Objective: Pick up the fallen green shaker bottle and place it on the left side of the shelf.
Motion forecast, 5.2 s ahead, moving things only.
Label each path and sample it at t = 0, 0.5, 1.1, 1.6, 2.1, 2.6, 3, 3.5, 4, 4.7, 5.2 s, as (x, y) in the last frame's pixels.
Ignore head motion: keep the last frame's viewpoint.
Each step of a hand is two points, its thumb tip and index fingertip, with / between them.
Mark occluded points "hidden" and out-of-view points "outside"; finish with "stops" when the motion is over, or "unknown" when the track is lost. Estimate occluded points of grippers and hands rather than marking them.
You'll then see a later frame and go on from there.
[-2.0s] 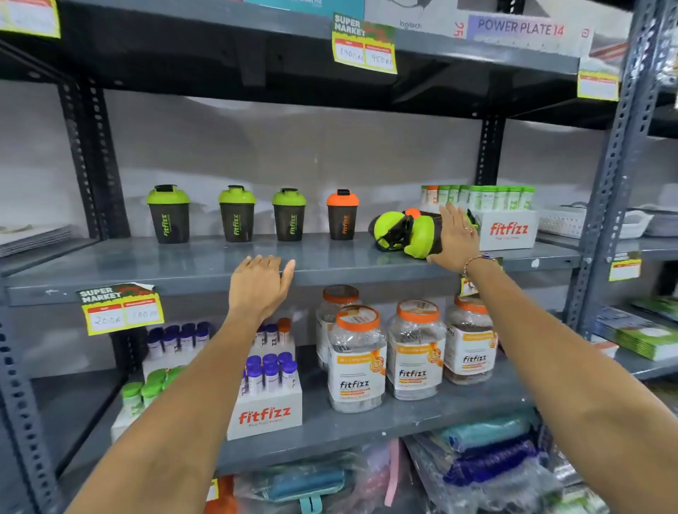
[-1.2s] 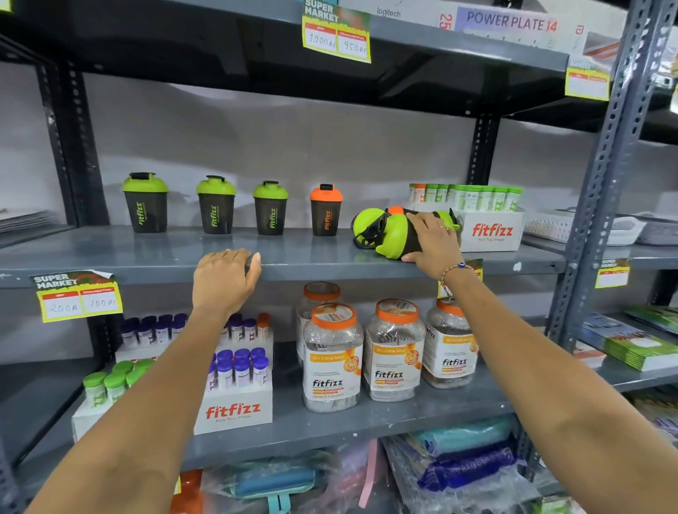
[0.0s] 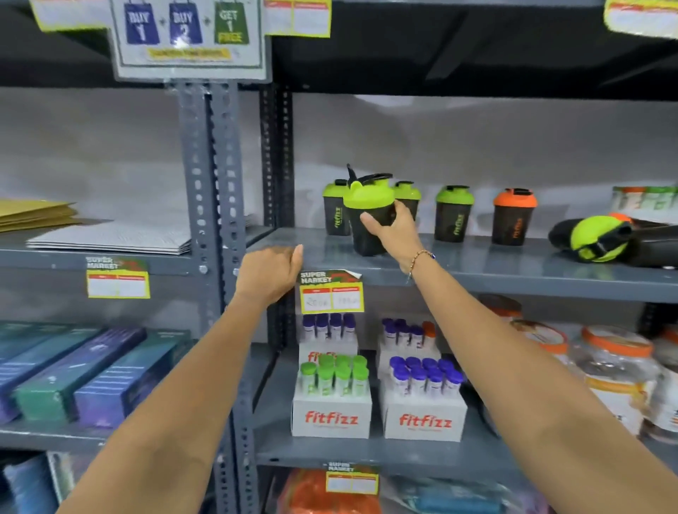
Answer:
black shaker bottle with green lid: (370, 216) (340, 215) (339, 215) (336, 215) (336, 217) (331, 215) (333, 215) (330, 216) (324, 217) stops
left hand: (297, 246)/(282, 272) (291, 248)/(283, 269) (290, 247)/(286, 262) (290, 248)/(286, 263) (290, 247)/(284, 266) (290, 248)/(284, 265) (290, 247)/(284, 266) (290, 247)/(284, 266) (290, 248)/(285, 265) (290, 247)/(285, 265) (389, 264)/(375, 279)
right hand: (360, 215)/(386, 202) (335, 213)/(346, 210) (329, 241)/(354, 216) (329, 247)/(357, 218) (324, 248)/(346, 221) (329, 252)/(334, 228) (327, 252)/(343, 222) (319, 257)/(326, 235) (314, 253)/(331, 228) (310, 246)/(328, 231) (438, 240)/(428, 240)

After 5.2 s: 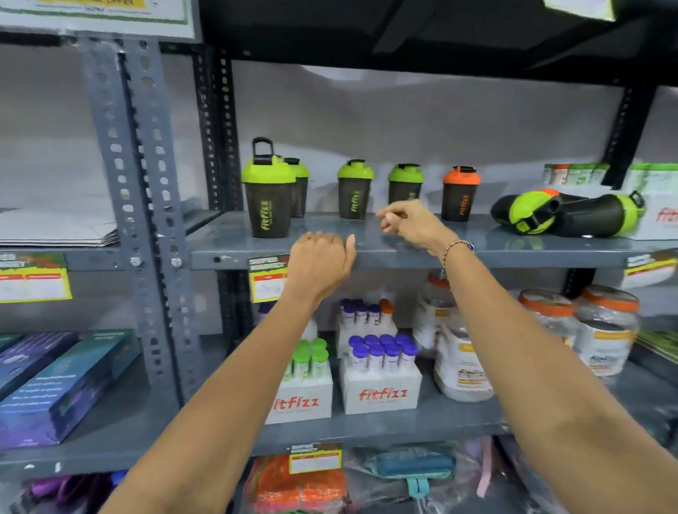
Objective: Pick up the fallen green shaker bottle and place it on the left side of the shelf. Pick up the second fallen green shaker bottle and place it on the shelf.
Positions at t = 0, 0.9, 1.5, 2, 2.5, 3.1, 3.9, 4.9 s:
black shaker bottle with green lid: (596, 215) (596, 215) (607, 218) (627, 220) (622, 221) (477, 169) (337, 192) (336, 197)
left hand: (343, 245)/(330, 261) (484, 238)/(461, 259) (479, 238)/(459, 258) (481, 238)/(458, 257) (486, 239)/(462, 258) (360, 228)/(339, 247) (253, 236)/(247, 252) (249, 235)/(247, 246)
right hand: (391, 218)/(381, 219) (609, 212)/(613, 194) (595, 197)/(602, 199) (618, 194)/(632, 198) (620, 201)/(658, 217) (457, 181)/(481, 172) (326, 201)/(367, 181) (325, 225)/(356, 195)

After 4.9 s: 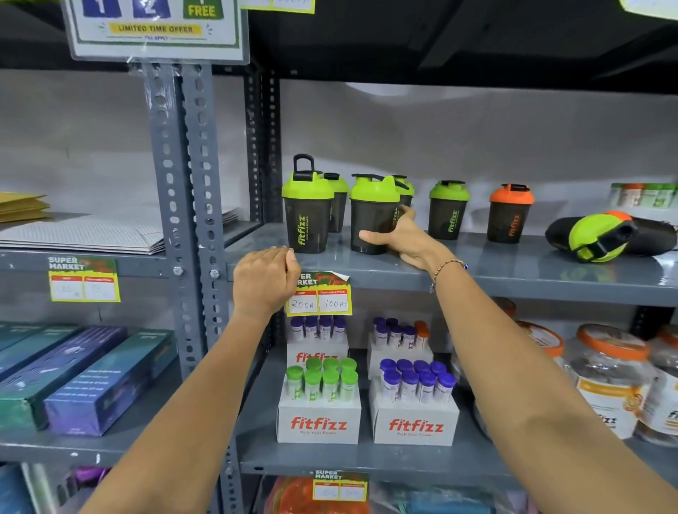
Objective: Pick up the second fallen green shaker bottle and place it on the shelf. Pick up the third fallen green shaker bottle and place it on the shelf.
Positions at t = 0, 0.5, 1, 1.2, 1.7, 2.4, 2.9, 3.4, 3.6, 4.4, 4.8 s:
left hand: (285, 251)/(282, 260) (285, 250)/(283, 261) (284, 251)/(281, 262) (284, 252)/(282, 263) (284, 251)/(282, 262) (285, 251)/(283, 261) (288, 254)/(286, 261) (403, 265)/(396, 279) (471, 273)/(462, 287) (503, 262)/(481, 277) (500, 263)/(479, 281)
right hand: (361, 242)/(395, 212) (363, 250)/(386, 221) (357, 252)/(384, 220) (359, 253)/(382, 222) (355, 249)/(386, 219) (358, 254)/(378, 228) (364, 257)/(375, 239) (479, 252)/(491, 237) (583, 241)/(575, 233) (566, 234)/(639, 219) (577, 231)/(645, 217)

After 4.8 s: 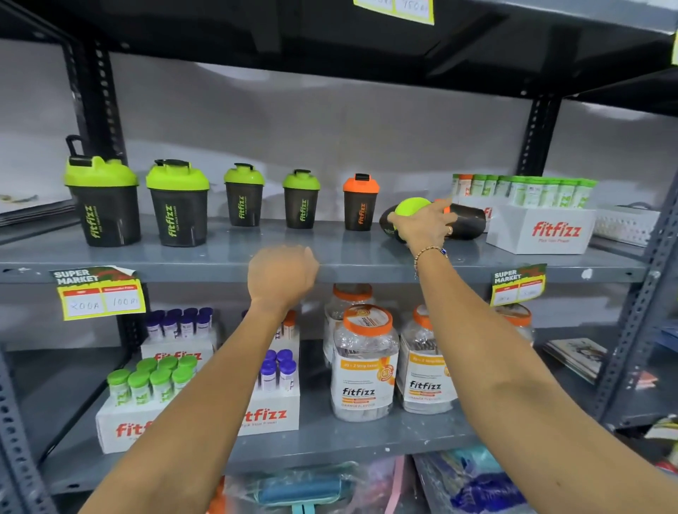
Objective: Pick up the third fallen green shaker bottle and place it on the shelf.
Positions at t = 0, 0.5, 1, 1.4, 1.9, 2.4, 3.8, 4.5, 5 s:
black shaker bottle with green lid: (408, 217) (381, 215) (309, 216) (312, 215) (316, 215) (292, 192) (264, 208) stops
left hand: (302, 250)/(294, 268) (304, 253)/(291, 276) (292, 250)/(276, 226) (270, 257)/(264, 252) (271, 260)/(259, 252) (208, 253)/(200, 260) (188, 251)/(191, 256) stops
right hand: (389, 217)/(445, 204) (366, 195)/(399, 174) (308, 205)/(289, 172) (306, 200)/(295, 172) (280, 211)/(348, 212) (261, 210)/(303, 197) (252, 236)/(283, 213) (250, 244)/(279, 210) (252, 249)/(283, 214)

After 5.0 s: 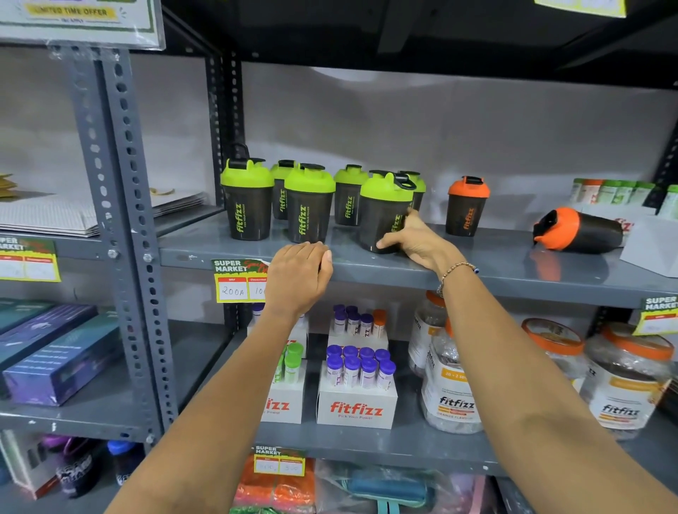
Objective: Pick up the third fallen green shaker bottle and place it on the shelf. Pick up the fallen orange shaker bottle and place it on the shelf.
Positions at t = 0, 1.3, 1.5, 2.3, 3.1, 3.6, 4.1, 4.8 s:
black shaker bottle with orange lid: (579, 232) (579, 232) (586, 233) (572, 232) (465, 216) (464, 216) (457, 216) (457, 216)
left hand: (321, 250)/(319, 254) (468, 266)/(458, 282) (470, 261)/(453, 279) (471, 257)/(457, 260) (462, 265)/(457, 260) (447, 261)/(435, 261) stops
right hand: (371, 250)/(395, 217) (602, 224)/(600, 203) (624, 233)/(618, 208) (572, 254)/(581, 213) (457, 217)/(490, 206) (459, 231)/(497, 216) (458, 240)/(480, 218) (456, 248)/(471, 218)

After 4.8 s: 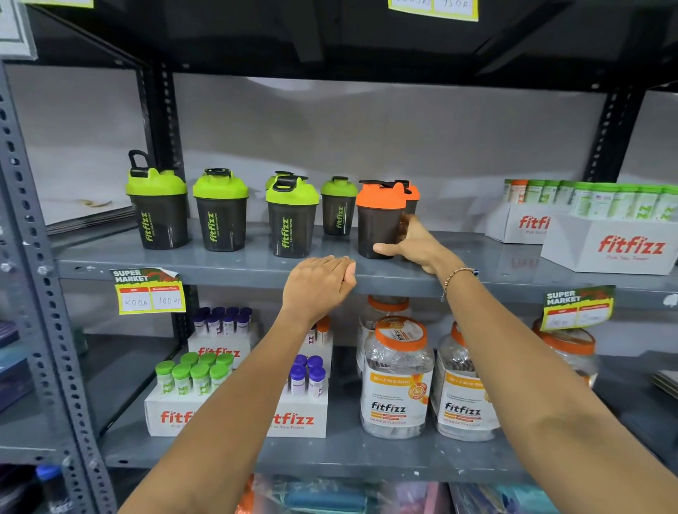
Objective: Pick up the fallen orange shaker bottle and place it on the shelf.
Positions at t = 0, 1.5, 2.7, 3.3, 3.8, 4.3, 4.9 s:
black shaker bottle with green lid: (291, 217) (291, 217) (334, 219) stops
black shaker bottle with orange lid: (380, 219) (382, 221) (412, 223) stops
left hand: (348, 265)/(345, 264) (349, 266)/(347, 270) (347, 241)/(328, 226) (353, 242)/(329, 226) (348, 245)/(315, 229) (280, 227)/(269, 220) (148, 223)/(125, 203)
right hand: (372, 251)/(393, 221) (369, 255)/(389, 220) (408, 253)/(408, 231) (411, 253)/(409, 231) (420, 253)/(432, 231) (317, 245)/(325, 243) (216, 225)/(249, 212)

